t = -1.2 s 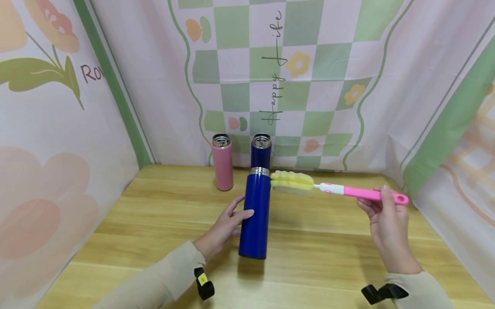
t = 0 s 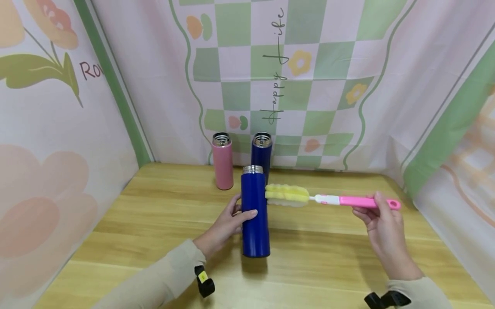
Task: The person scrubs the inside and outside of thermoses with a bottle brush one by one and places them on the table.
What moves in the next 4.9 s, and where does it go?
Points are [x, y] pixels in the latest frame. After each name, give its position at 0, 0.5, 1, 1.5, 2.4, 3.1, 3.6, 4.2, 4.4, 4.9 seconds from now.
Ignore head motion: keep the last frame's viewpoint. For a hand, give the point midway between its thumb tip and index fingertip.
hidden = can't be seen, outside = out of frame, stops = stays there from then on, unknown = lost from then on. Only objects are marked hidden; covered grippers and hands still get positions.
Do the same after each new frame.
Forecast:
blue thermos: [254, 213] [253, 209] [247, 201] [245, 196] [246, 193] [245, 196] [245, 196] [245, 195] [245, 194] [249, 198]
yellow sponge bottle brush with pink handle: [333, 200] [332, 210] [332, 220] [324, 225] [299, 228] [313, 227] [313, 228] [303, 230] [303, 228] [315, 227]
left hand: [260, 201] [255, 198] [248, 192] [245, 186] [248, 185] [247, 187] stops
right hand: [381, 195] [379, 201] [376, 204] [369, 208] [342, 211] [356, 211] [358, 212] [347, 213] [347, 213] [358, 211]

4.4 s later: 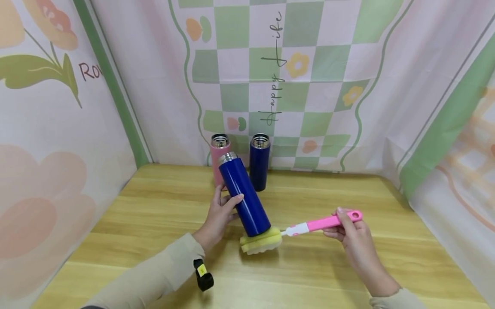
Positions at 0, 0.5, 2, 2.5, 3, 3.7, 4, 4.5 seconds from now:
blue thermos: [244, 195] [247, 198] [279, 177] [289, 170] [292, 169] [295, 165] stops
yellow sponge bottle brush with pink handle: [301, 228] [313, 227] [341, 225] [345, 224] [347, 224] stops
left hand: [246, 188] [249, 188] [288, 175] [297, 168] [300, 167] stops
right hand: [345, 212] [355, 211] [383, 212] [388, 212] stops

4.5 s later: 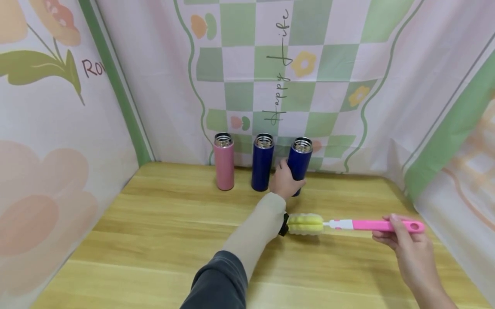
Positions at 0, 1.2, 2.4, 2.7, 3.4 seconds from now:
yellow sponge bottle brush with pink handle: [354, 225] [359, 214] [357, 212] [352, 220] hidden
left hand: [306, 169] [279, 205] [229, 206] [227, 206] unknown
right hand: [397, 218] [400, 213] [386, 229] [376, 242] unknown

